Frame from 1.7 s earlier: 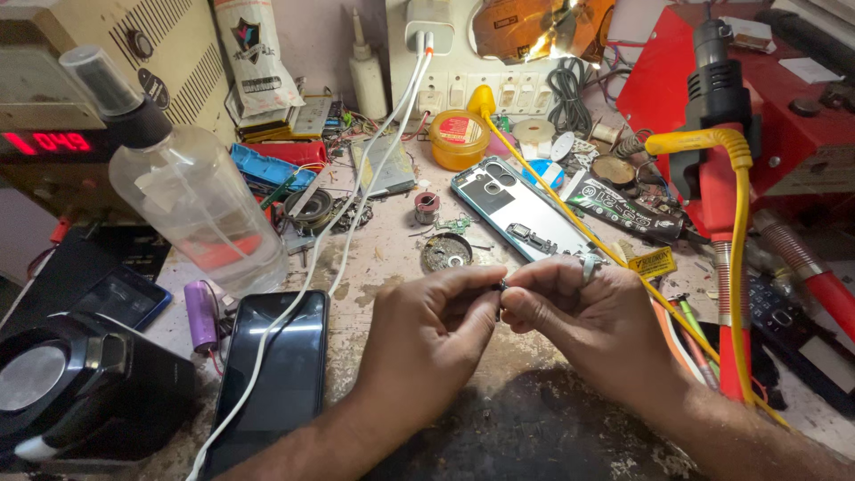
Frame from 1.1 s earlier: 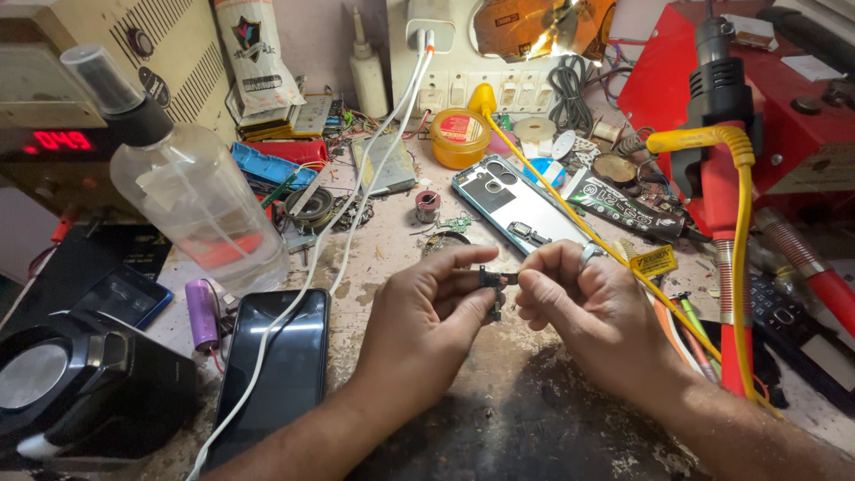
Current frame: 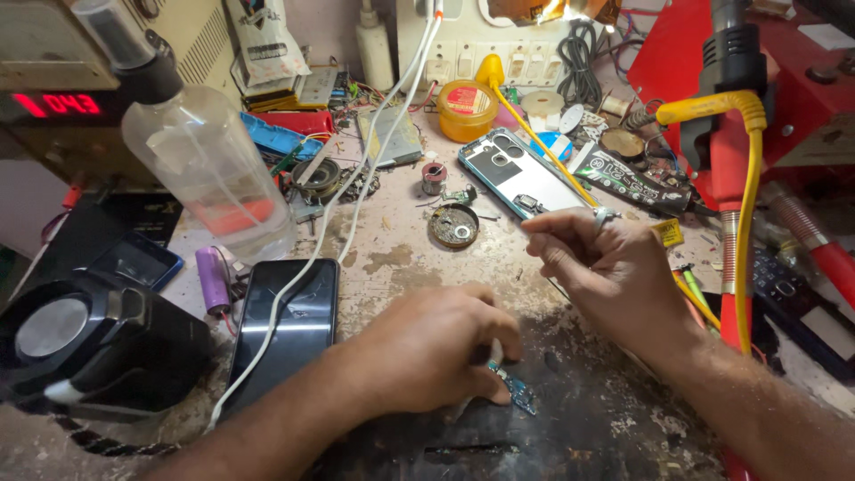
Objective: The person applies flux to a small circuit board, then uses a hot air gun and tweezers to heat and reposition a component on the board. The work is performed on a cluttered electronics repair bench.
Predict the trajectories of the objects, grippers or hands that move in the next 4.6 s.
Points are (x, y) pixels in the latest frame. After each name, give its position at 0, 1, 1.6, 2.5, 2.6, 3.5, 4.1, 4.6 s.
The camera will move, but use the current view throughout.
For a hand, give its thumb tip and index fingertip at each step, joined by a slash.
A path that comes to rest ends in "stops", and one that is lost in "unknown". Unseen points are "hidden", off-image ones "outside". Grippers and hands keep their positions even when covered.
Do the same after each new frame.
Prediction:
small blue circuit board: (514, 389) (490, 275) (481, 294) (470, 308) stops
black tweezers: hidden (586, 272) (609, 273) (453, 173) (457, 175) (478, 189) (474, 235) (471, 182)
yellow flux jar: (466, 119) (466, 119) (466, 119) (466, 119) (468, 117) (497, 219) (551, 239) (524, 260)
yellow jar lid with red label: (466, 100) (466, 100) (466, 100) (466, 100) (466, 102) (524, 202) (587, 330) (587, 330)
left hand: (495, 403)/(502, 365) (488, 279)/(492, 268) (472, 284)/(468, 273) (467, 216)/(458, 211) (468, 215)/(460, 215) (518, 271)/(486, 188) (533, 297)/(517, 192) (488, 222)/(502, 192)
right hand: (539, 249)/(528, 235) (625, 302)/(631, 289) (644, 300)/(648, 274) (478, 151)/(492, 112) (465, 135)/(484, 97) (518, 236)/(518, 161) (559, 295)/(550, 187) (521, 313)/(536, 211)

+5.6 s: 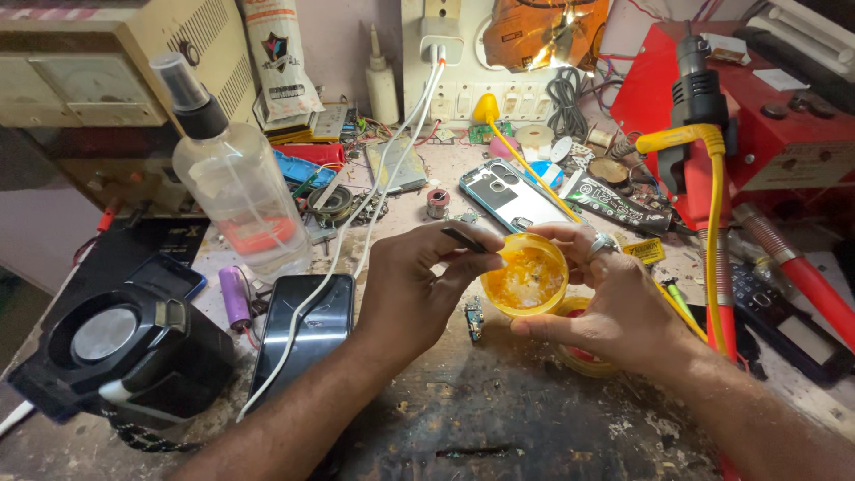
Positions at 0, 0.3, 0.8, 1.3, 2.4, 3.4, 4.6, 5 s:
black tweezers: (466, 240) (461, 233) (458, 228) (461, 230) (403, 186) (422, 191) (430, 185) (443, 189)
yellow flux jar: (524, 275) (524, 276) (525, 272) (525, 275) (455, 154) stops
yellow jar lid with red label: (583, 343) (583, 343) (583, 343) (583, 343) (583, 343) (461, 140) stops
left hand: (489, 261)/(493, 246) (486, 251)/(487, 239) (482, 245)/(478, 233) (487, 247)/(483, 238) (432, 193)/(427, 185) (446, 197)/(443, 189) (459, 196)/(453, 191) (474, 205)/(468, 198)
right hand: (521, 331)/(533, 238) (520, 330)/(531, 235) (520, 326)/(532, 233) (518, 328)/(531, 236) (514, 248)/(543, 195) (459, 167)/(470, 136) (737, 202)/(657, 205) (799, 164)/(744, 146)

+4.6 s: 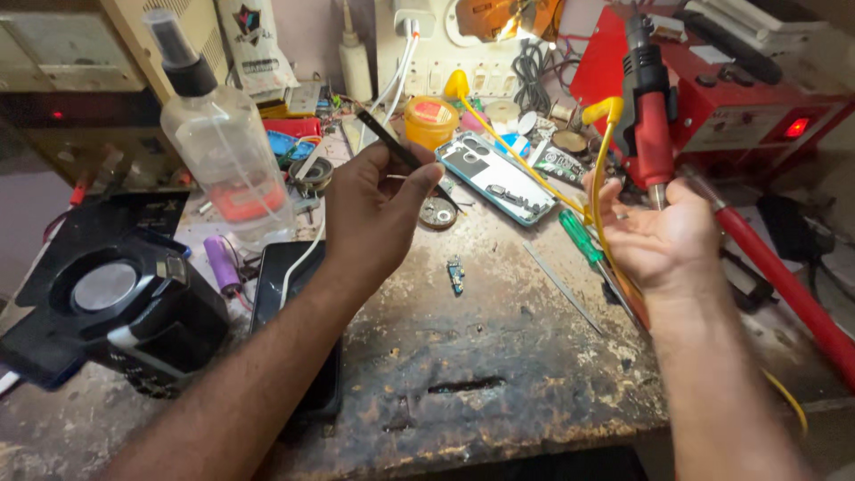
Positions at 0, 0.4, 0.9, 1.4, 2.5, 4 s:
black tweezers: (407, 158) (420, 161) (421, 172) (400, 185) (422, 223) (423, 235)
red and black hot air gun: (649, 110) (658, 100) (809, 43) outside (559, 147) (544, 169)
left hand: (436, 167)/(429, 163) (450, 176)/(444, 170) (446, 190)/(437, 184) (424, 203)/(419, 193) (442, 244)/(438, 233) (445, 263)/(440, 250)
right hand: (682, 172)/(614, 178) (732, 135)/(687, 120) (821, 142)/(800, 130) outside/(824, 158) (589, 104)/(582, 93) (584, 164)/(631, 104)

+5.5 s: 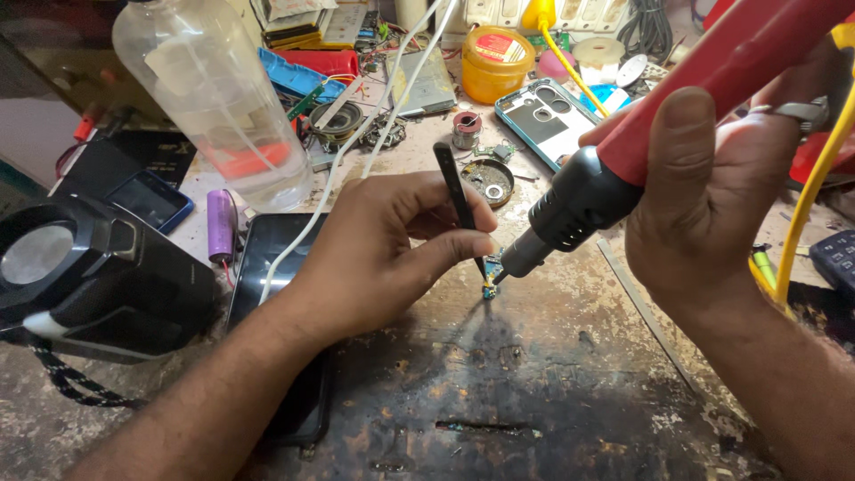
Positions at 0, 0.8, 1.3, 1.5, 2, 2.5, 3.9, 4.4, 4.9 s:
red and black hot air gun: (635, 150) (629, 120) (624, 124) (623, 127) (626, 127) (625, 128) stops
left hand: (487, 247)/(485, 225) (476, 228)/(477, 210) (479, 229)/(477, 213) (483, 238)/(481, 220) (490, 243)/(488, 222) (493, 247)/(490, 226) (489, 249)/(487, 228) (471, 247)/(470, 227) (480, 247)/(480, 232)
right hand: (683, 162)/(785, 64) (679, 72)/(708, 36) (667, 73)/(683, 52) (668, 71)/(681, 52) (673, 72)/(686, 56) (671, 75)/(684, 52) (667, 73)/(654, 86) (668, 76)/(664, 70) (664, 78)/(648, 92)

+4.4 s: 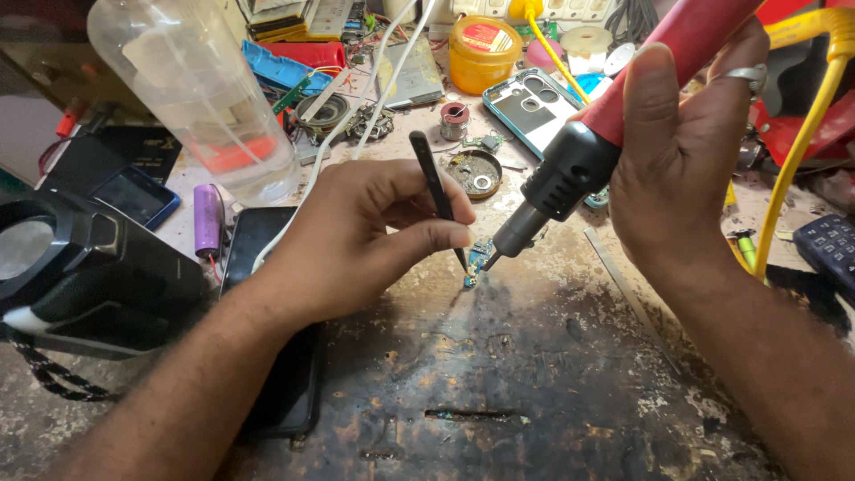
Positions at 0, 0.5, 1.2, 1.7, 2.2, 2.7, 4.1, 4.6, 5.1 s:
black tweezers: (441, 200) (449, 205) (446, 205) (447, 203) (451, 206) (449, 206) (420, 194) (399, 208) (404, 206)
red and black hot air gun: (609, 120) (607, 122) (606, 122) (606, 130) (611, 124) (610, 125) (613, 122) (581, 72) (534, 77)
left hand: (461, 239)/(459, 218) (470, 239)/(470, 223) (465, 241)/(466, 223) (468, 241)/(465, 225) (475, 243)/(473, 224) (473, 241)/(470, 222) (450, 219)/(445, 201) (425, 224)/(417, 203) (427, 225)/(417, 202)
right hand: (653, 63)/(650, 58) (649, 65)/(635, 81) (648, 64)/(653, 53) (647, 109)/(724, 25) (654, 89)/(715, 22) (651, 89)/(707, 28) (661, 79)/(658, 59) outside/(608, 12) (547, 6)/(547, 26)

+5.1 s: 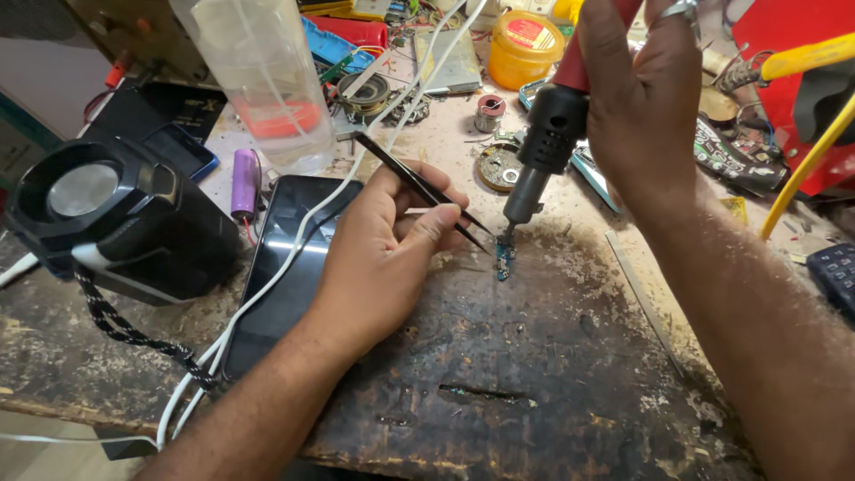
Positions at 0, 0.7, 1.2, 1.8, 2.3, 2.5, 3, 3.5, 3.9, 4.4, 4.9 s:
black tweezers: (427, 191) (452, 197) (452, 202) stops
red and black hot air gun: (572, 77) (627, 98) (647, 109) (643, 128) (635, 130) (639, 126) (639, 125) stops
left hand: (448, 212)/(440, 189) (478, 225)/(471, 205) (477, 231)/(475, 212) (471, 235)/(470, 215) (476, 233)/(476, 217) (476, 234)/(476, 217) (477, 231)/(477, 213) (475, 232)/(475, 215) (477, 231)/(477, 214) (476, 234)/(472, 219) (476, 234)/(472, 219)
right hand: (595, 9)/(591, 29) (668, 28)/outside (709, 68)/(738, 9) (705, 106)/(757, 35) (691, 103)/(732, 48) (690, 96)/(729, 47) (692, 94)/(732, 38) (690, 110)/(750, 36) (693, 113)/(763, 26) (684, 115)/(766, 28) (686, 116)/(765, 32)

